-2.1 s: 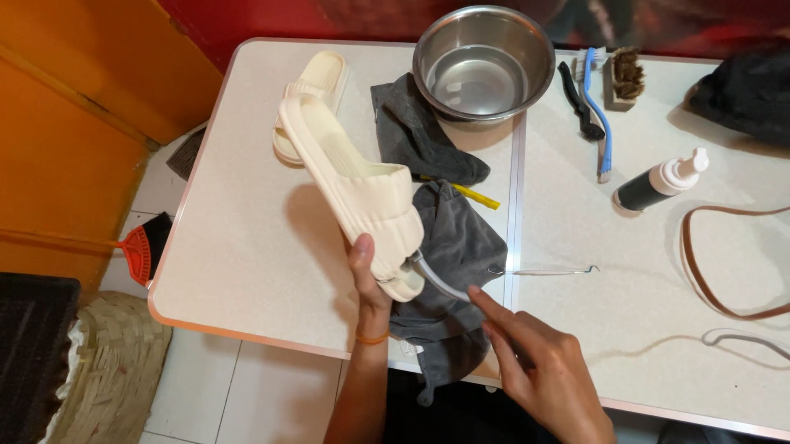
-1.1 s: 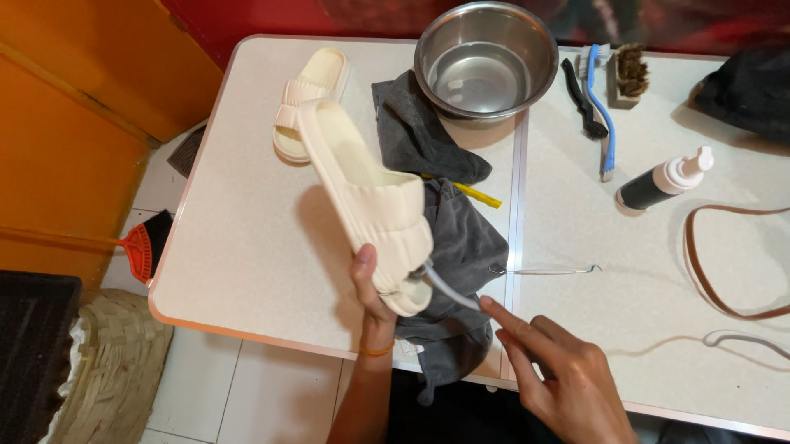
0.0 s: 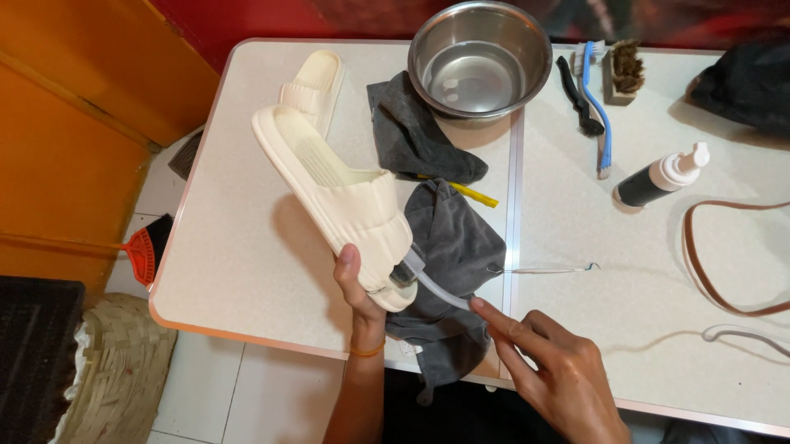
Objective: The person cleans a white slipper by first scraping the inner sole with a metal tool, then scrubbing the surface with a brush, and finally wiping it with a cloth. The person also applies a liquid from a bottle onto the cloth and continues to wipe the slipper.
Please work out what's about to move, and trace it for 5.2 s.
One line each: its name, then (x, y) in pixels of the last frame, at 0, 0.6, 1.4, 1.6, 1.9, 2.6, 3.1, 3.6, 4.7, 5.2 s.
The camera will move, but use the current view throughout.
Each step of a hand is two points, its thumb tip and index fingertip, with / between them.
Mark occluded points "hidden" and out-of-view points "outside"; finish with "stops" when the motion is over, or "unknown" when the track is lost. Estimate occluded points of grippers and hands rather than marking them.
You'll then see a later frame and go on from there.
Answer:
cream slipper: (338, 207) (365, 210) (360, 211) (388, 214) (391, 216) (384, 214) (345, 200) (370, 207) (360, 214) (342, 214)
gray long-handled brush: (475, 307) (478, 302) (477, 303) (474, 278) (474, 278) (469, 281) (471, 307) (473, 290) (471, 298) (473, 309)
left hand: (374, 263)/(360, 230) (393, 269)/(378, 252) (396, 267)/(364, 240) (393, 262)/(392, 233) (412, 269)/(388, 254) (385, 258)/(379, 221) (386, 267)/(363, 247) (376, 263)/(374, 234) (368, 274)/(364, 240) (361, 267)/(359, 238)

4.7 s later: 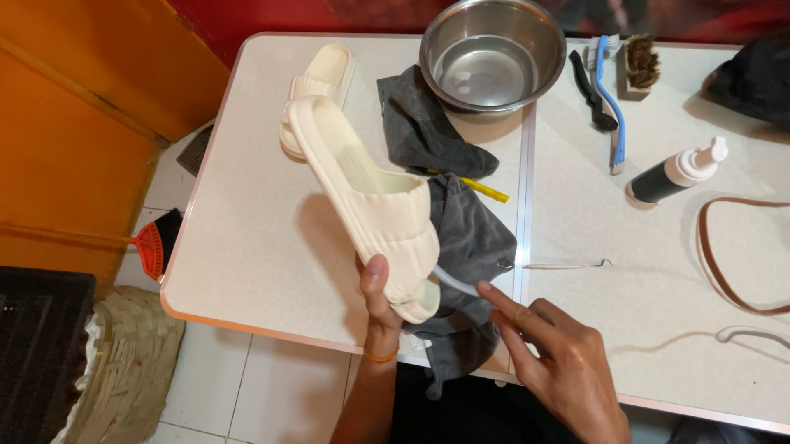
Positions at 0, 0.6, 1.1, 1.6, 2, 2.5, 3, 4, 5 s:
cream slipper: (368, 207) (349, 207) (355, 200) (350, 206) (375, 207) (362, 208) (369, 207) (335, 222) (360, 208)
gray long-handled brush: (479, 292) (480, 303) (478, 297) (478, 301) (481, 287) (472, 295) (476, 290) (479, 162) (492, 166)
gray cloth with hanging loop: (462, 276) (462, 276) (462, 276) (462, 276) (462, 276) (462, 276) (462, 276) (462, 276) (440, 296)
left hand: (376, 267)/(371, 234) (368, 260)/(366, 232) (374, 259)/(368, 234) (384, 276)/(365, 257) (401, 269)/(370, 271) (392, 263)/(359, 262) (399, 267)/(361, 265) (308, 247)/(329, 220) (355, 238)/(356, 211)
right hand: (496, 324)/(484, 282) (500, 328)/(484, 287) (494, 322)/(483, 282) (492, 324)/(480, 286) (494, 320)/(483, 281) (491, 320)/(480, 281) (496, 320)/(483, 282) (501, 181)/(499, 163) (444, 266)/(433, 256)

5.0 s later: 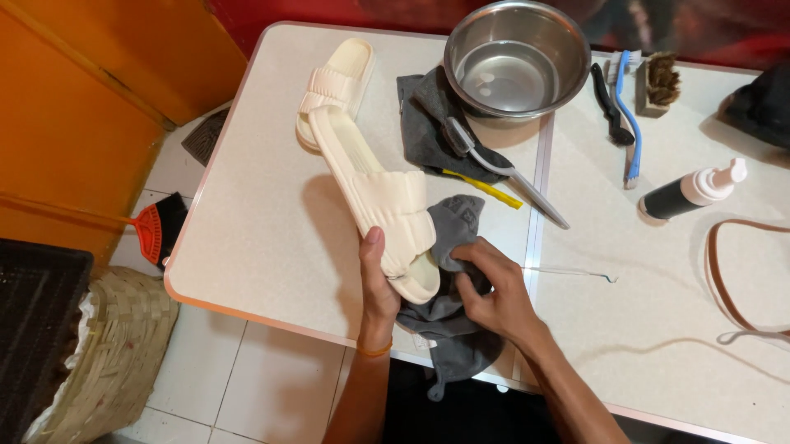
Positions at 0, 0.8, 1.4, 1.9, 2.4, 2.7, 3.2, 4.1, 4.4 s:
cream slipper: (375, 203) (403, 197) (359, 194) (407, 199) (455, 197) (420, 205) (386, 195) (396, 198) (414, 199)
gray cloth with hanging loop: (454, 296) (457, 303) (460, 291) (462, 297) (463, 320) (463, 315) (463, 292) stops
left hand: (370, 233)/(370, 206) (424, 237)/(394, 172) (360, 227)/(357, 194) (412, 229)/(380, 176) (480, 270)/(405, 176) (436, 250)/(390, 177) (380, 221)/(381, 194) (404, 228)/(374, 171) (424, 232)/(380, 166)
right hand: (457, 267)/(447, 256) (461, 295)/(453, 267) (478, 274)/(505, 234) (470, 264)/(476, 231) (448, 253)/(455, 235) (441, 255)/(455, 243) (477, 255)/(476, 242) (480, 266)/(479, 282) (467, 289)/(459, 292)

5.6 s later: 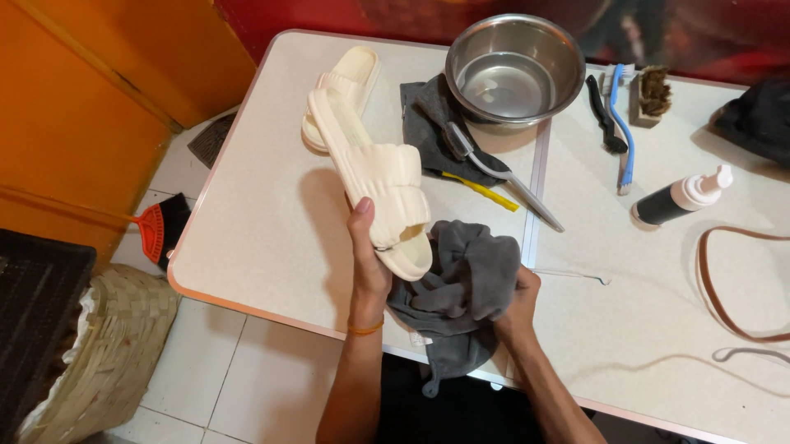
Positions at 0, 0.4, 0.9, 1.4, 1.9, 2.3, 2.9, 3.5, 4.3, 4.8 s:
cream slipper: (373, 184) (392, 180) (426, 182) (398, 178) (427, 184) (406, 181) (432, 192) (415, 180) (419, 184) (399, 195)
gray cloth with hanging loop: (458, 289) (465, 289) (457, 314) (473, 294) (475, 290) (466, 286) (469, 292) (474, 268) stops
left hand: (376, 201)/(369, 168) (394, 194)/(372, 156) (444, 226)/(386, 156) (405, 210)/(376, 152) (448, 218)/(400, 151) (425, 210)/(384, 154) (438, 225)/(409, 169) (418, 260)/(381, 199) (413, 278)/(403, 229) (414, 275)/(395, 229)
right hand: (464, 263)/(467, 261) (465, 266)/(472, 271) (461, 272)/(465, 280) (470, 277)/(472, 281) (464, 260)/(474, 246) (454, 258)/(466, 240) (448, 250)/(464, 232) (460, 252)/(477, 252) (471, 252)/(479, 263) (463, 262)/(480, 261)

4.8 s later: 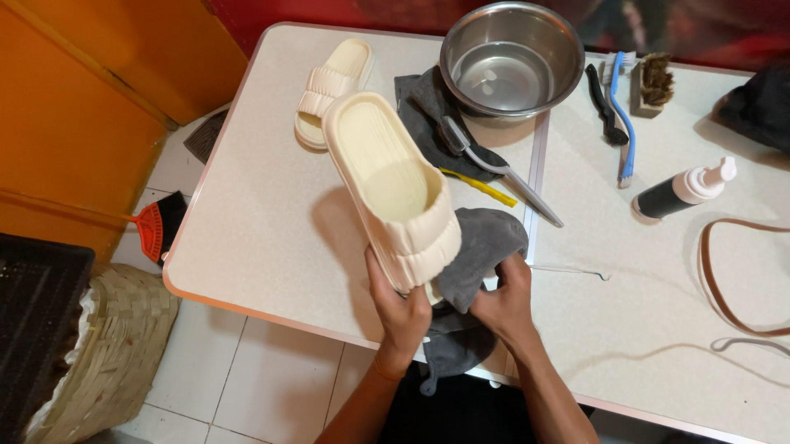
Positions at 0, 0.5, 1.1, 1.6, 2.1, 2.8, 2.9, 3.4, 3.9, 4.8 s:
cream slipper: (393, 195) (423, 197) (430, 211) (479, 271) (453, 278) (438, 245) (435, 241) (441, 249) (381, 218) (430, 230)
gray cloth with hanging loop: (472, 271) (474, 273) (502, 276) (511, 303) (524, 342) (458, 349) (465, 346) (502, 338) (460, 311) (476, 305)
left hand: (409, 276)/(389, 229) (418, 284)/(398, 240) (418, 277)/(402, 255) (386, 315)/(392, 268) (372, 335)/(396, 253) (396, 298)/(427, 245) (390, 290)/(429, 246) (410, 305)/(445, 256) (337, 205)/(392, 179) (377, 218)/(427, 195)
right hand: (459, 262)/(476, 261) (471, 257)/(483, 269) (483, 339)/(486, 337) unknown

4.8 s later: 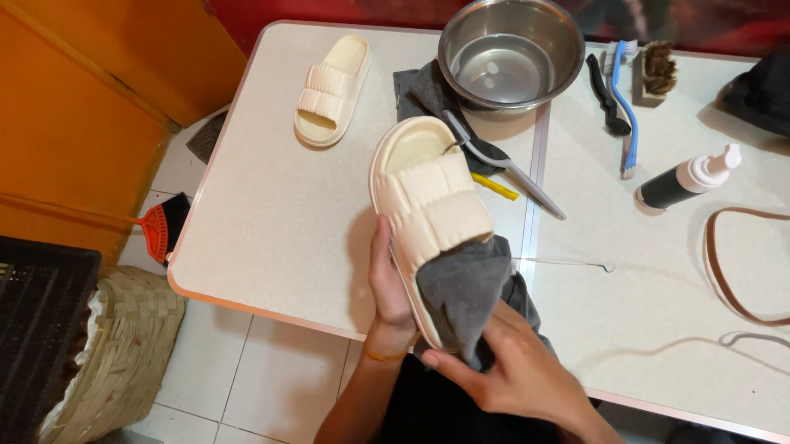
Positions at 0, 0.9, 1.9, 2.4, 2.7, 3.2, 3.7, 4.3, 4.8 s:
cream slipper: (431, 226) (443, 249) (376, 228) (385, 231) (388, 233) (409, 241) (422, 241) (424, 239) (436, 241)
gray cloth with hanging loop: (475, 300) (504, 310) (460, 280) (459, 271) (475, 280) (475, 280) (475, 280) (496, 273) (495, 267)
thin metal hooked pick: (560, 260) (560, 260) (560, 260) (560, 260) (560, 260) (564, 283) (558, 272) (566, 283) (566, 283)
left hand: (377, 215)/(427, 190) (425, 267)/(458, 235) (312, 196)/(401, 182) (335, 199)/(429, 193) (343, 198)/(441, 206) (350, 200)/(426, 191) (351, 213)/(408, 184) (361, 219)/(403, 185) (385, 242)/(411, 218)
right hand: (436, 358)/(449, 312) (404, 350)/(422, 252) (468, 299)/(467, 297) (467, 294)/(467, 275) (504, 291)/(493, 279) (543, 264)/(539, 261) (547, 263)/(547, 249) (495, 328)/(511, 300) (511, 331)/(514, 305)

